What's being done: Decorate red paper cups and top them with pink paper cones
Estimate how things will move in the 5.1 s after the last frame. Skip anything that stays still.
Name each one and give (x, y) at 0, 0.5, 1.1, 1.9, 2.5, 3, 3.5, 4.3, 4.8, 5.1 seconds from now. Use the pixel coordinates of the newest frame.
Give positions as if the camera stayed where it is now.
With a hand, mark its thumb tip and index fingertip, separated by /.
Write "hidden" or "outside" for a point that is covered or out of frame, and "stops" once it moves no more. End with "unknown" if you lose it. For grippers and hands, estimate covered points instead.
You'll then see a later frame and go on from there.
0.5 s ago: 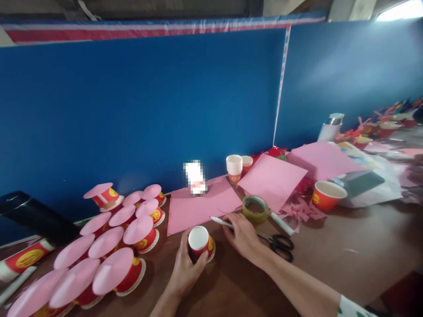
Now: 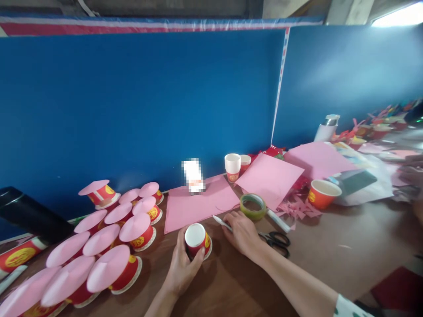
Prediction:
red paper cup: (197, 241) (195, 240) (188, 237) stops
white pen: (223, 224) (224, 225) (224, 226) (228, 235) stops
pink paper circle: hidden hidden hidden hidden (212, 231) (215, 275) (218, 272) (217, 264) (219, 268) (218, 269)
white glue stick: (278, 221) (278, 221) (278, 221) (278, 221) (278, 221) (278, 221) (278, 221) (277, 219) (267, 254) outside
left hand: (201, 246)/(192, 225) (202, 244)/(191, 224) (194, 240)/(183, 224) (182, 242)/(163, 222) (167, 246)/(161, 222) outside/(214, 298) outside/(227, 295) (223, 310)/(225, 281) (227, 315)/(228, 283) outside
right hand: (226, 225)/(225, 225) (227, 228)/(227, 227) (227, 227)/(227, 226) (228, 208)/(227, 210) (222, 239)/(220, 237) (241, 283)/(231, 280) (239, 285)/(228, 278) (279, 223)/(277, 215) (279, 260)/(274, 263) outside

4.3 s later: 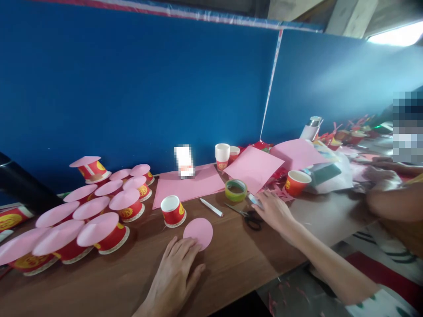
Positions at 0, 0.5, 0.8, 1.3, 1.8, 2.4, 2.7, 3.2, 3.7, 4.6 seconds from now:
white glue stick: (255, 202) (241, 224) (221, 293) (250, 248) (237, 256) (227, 232) (219, 227) (194, 248) (203, 251) (205, 250)
small translucent glue cap: hidden hidden (208, 295) (141, 272) (153, 247) stops
left hand: (199, 266)/(203, 245) (201, 266)/(205, 242) (212, 295)/(216, 277) (146, 277)/(151, 259) (157, 248)/(158, 242) (187, 248)/(197, 240) (200, 255)/(203, 240) (190, 248)/(194, 243) (201, 253)/(202, 244) (198, 243)/(205, 247)
right hand: (256, 203)/(256, 197) (249, 225)/(245, 229) (228, 301)/(225, 296) (258, 255)/(246, 245) (235, 262)/(234, 257) (227, 224)/(231, 236) (222, 228)/(217, 226) (212, 264)/(210, 250) (215, 261)/(210, 256) (207, 271)/(202, 243)

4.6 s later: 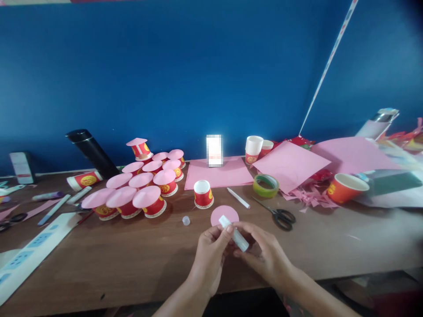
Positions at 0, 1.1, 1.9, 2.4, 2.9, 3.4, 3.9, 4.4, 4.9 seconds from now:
white glue stick: (234, 233) (240, 202) (237, 211) (231, 216) (227, 216) (235, 210) (240, 208) (229, 212) (236, 207)
left hand: (231, 225)/(236, 231) (223, 216)/(227, 217) (219, 216)/(222, 217) stops
right hand: (237, 252)/(232, 226) (247, 195)/(241, 197) (235, 214)/(235, 215) (230, 220)/(231, 219) (227, 221)/(227, 220) (233, 212)/(233, 215) (236, 212)/(239, 214) (227, 218)/(228, 214) (233, 210)/(234, 214)

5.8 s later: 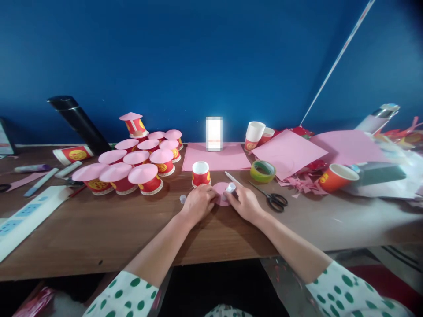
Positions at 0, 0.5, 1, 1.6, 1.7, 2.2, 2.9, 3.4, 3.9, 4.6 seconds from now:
white glue stick: (230, 189) (237, 188) (234, 194) (231, 192) (235, 189) (232, 190) (247, 185) (249, 175) (251, 176) (253, 176)
right hand: (227, 192)/(228, 192) (235, 185)/(234, 194) (230, 193)/(232, 197) (227, 193)/(229, 195) (230, 191)/(232, 194) (228, 192)/(229, 195) (240, 182)/(236, 186) (241, 182)/(241, 179) (247, 184)/(247, 181) (240, 186)/(240, 182)

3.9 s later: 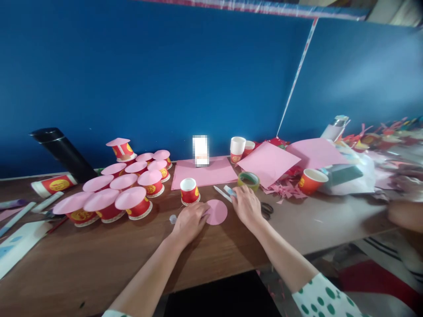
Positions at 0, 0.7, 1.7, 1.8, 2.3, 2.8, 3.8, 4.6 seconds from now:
pink paper circle: (216, 211) (215, 211) (216, 211) (217, 207) (217, 183) (217, 187) (215, 184) (215, 184)
white glue stick: (230, 191) (229, 192) (244, 194) stops
left hand: (208, 214)/(211, 207) (207, 213)/(212, 208) (208, 214)/(209, 196) (209, 211)/(208, 194) (213, 184)/(212, 187) (215, 191)/(212, 194) (216, 190)/(212, 187) (215, 189)/(212, 187)
right hand: (234, 196)/(234, 193) (227, 200)/(228, 195) (223, 210)/(221, 196) (223, 207)/(223, 191) (223, 184)/(228, 185) (224, 187)/(228, 190) (223, 184)/(225, 187) (222, 185)/(225, 186)

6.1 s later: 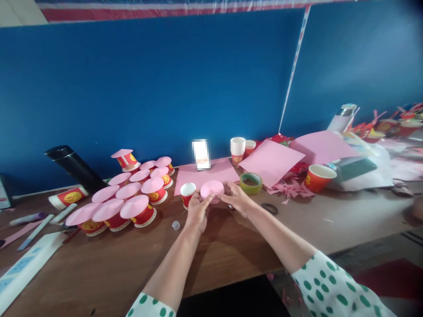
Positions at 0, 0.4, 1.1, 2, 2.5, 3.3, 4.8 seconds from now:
pink paper circle: (212, 190) (214, 192) (212, 194) (212, 195) (217, 199) (221, 205) (218, 201)
left hand: (215, 194)/(209, 187) (215, 194)/(210, 187) (212, 193)/(204, 184) (212, 195)/(203, 185) (211, 193)/(210, 186) (217, 197)/(213, 190) (215, 197)/(214, 197)
right hand: (217, 197)/(219, 187) (218, 197)/(219, 186) (218, 197)/(218, 186) (220, 195)/(219, 185) (222, 193)/(222, 182) (221, 195)/(220, 184) (247, 166)/(246, 169)

